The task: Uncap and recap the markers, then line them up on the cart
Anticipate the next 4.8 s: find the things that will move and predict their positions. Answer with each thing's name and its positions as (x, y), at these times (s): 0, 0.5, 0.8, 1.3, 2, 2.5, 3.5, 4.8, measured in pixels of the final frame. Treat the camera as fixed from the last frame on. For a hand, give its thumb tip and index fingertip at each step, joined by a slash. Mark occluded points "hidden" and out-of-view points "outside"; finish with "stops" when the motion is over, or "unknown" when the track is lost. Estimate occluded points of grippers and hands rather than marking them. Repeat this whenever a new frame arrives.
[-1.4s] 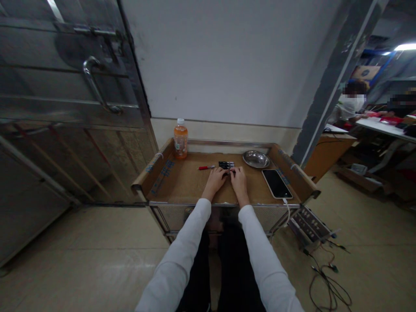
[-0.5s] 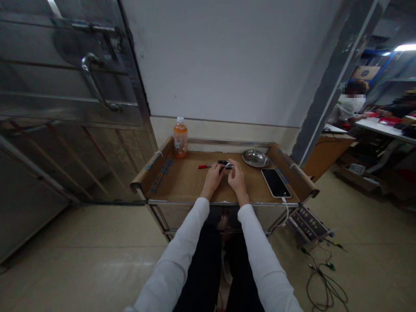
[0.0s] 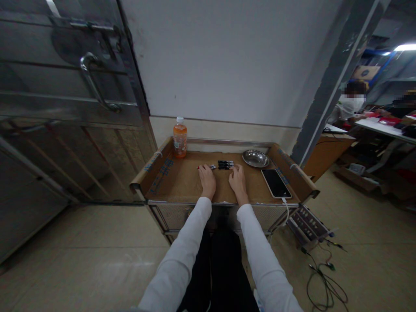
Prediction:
black-capped marker: (226, 167) (226, 167) (226, 169) (226, 169) (226, 169) (226, 169) (228, 169) (207, 170)
left hand: (206, 171)/(209, 169) (207, 170)/(207, 165) (219, 170)/(222, 169) (222, 171)/(224, 172) (222, 172)/(223, 173) (223, 173)/(226, 170) (225, 172)/(225, 170) (210, 172)/(206, 168)

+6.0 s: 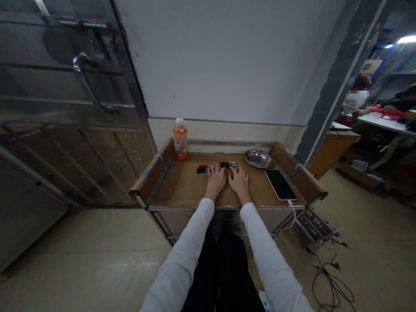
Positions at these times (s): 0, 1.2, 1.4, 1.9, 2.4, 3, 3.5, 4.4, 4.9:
black-capped marker: (228, 166) (228, 166) (228, 166) (229, 167) (230, 170) (228, 171) (207, 171) (204, 174) (204, 174)
left hand: (224, 175)/(225, 170) (224, 173)/(226, 172) (223, 172)/(226, 167) (228, 174)/(228, 164) (229, 176)/(229, 172) (225, 174)/(227, 170) (208, 173)/(209, 171) (223, 169)/(226, 169) (223, 173)/(224, 173)

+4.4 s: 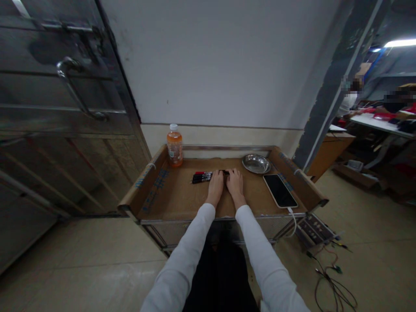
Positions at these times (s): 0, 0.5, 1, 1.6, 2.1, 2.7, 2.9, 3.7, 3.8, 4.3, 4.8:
black-capped marker: (226, 172) (226, 172) (226, 172) (226, 172) (226, 172) (230, 174) (229, 179) (228, 179) (226, 179) (214, 179) (203, 186)

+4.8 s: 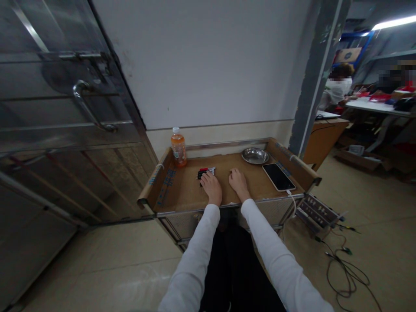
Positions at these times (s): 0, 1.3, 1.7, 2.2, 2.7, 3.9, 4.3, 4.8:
black-capped marker: (207, 179) (205, 180) (205, 180) (207, 178) (214, 177) (225, 171) stops
left hand: (211, 178)/(209, 175) (224, 179)/(227, 177) (223, 179)/(227, 177) (213, 175)/(213, 173) (216, 178)/(214, 174) (227, 173)/(227, 168) (224, 172)/(223, 167) (221, 171)/(220, 166)

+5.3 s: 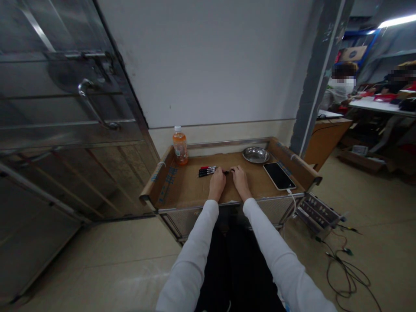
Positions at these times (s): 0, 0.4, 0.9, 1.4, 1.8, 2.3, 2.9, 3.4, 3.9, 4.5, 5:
black-capped marker: (207, 175) (207, 175) (207, 175) (207, 175) (207, 175) (207, 175) (207, 175) (207, 175) (207, 175) (210, 173) (225, 171)
left hand: (222, 174)/(224, 172) (222, 175)/(227, 172) (226, 175)/(228, 174) (223, 175)/(228, 173) (222, 174)/(226, 171) (221, 175)/(224, 171) (222, 175)/(224, 172) (223, 176)/(225, 171) (217, 174)/(217, 169) (212, 175)/(212, 171) (225, 174)/(224, 172)

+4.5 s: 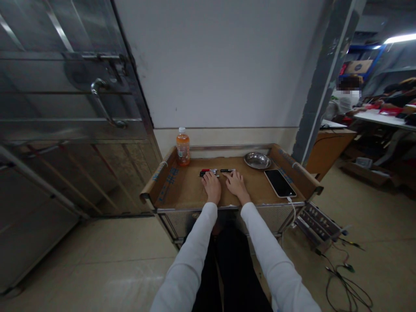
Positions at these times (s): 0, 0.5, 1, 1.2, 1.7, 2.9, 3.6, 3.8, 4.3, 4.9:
black-capped marker: (207, 175) (207, 175) (207, 175) (207, 175) (207, 175) (207, 175) (207, 175) (207, 175) (209, 175) (228, 173)
black-capped marker: (211, 175) (226, 175) (228, 174) (227, 173) (224, 173) (229, 174) (229, 173) (228, 173) (228, 173) hidden
left hand: (213, 177)/(212, 174) (226, 177)/(225, 176) (228, 176)/(229, 170) (224, 174)/(225, 169) (217, 172)/(217, 168) (224, 176)/(226, 176) (223, 176)/(224, 176) (217, 174)/(217, 173) (211, 175)/(212, 173) (227, 174)/(227, 173)
right hand: (228, 180)/(224, 174) (230, 179)/(228, 176) (228, 179)/(228, 176) (229, 179)/(228, 175) (231, 176)/(230, 175) (234, 178)/(231, 176) (234, 179)/(233, 176) (233, 179)/(232, 176) (230, 180)/(226, 176) (232, 178)/(227, 169)

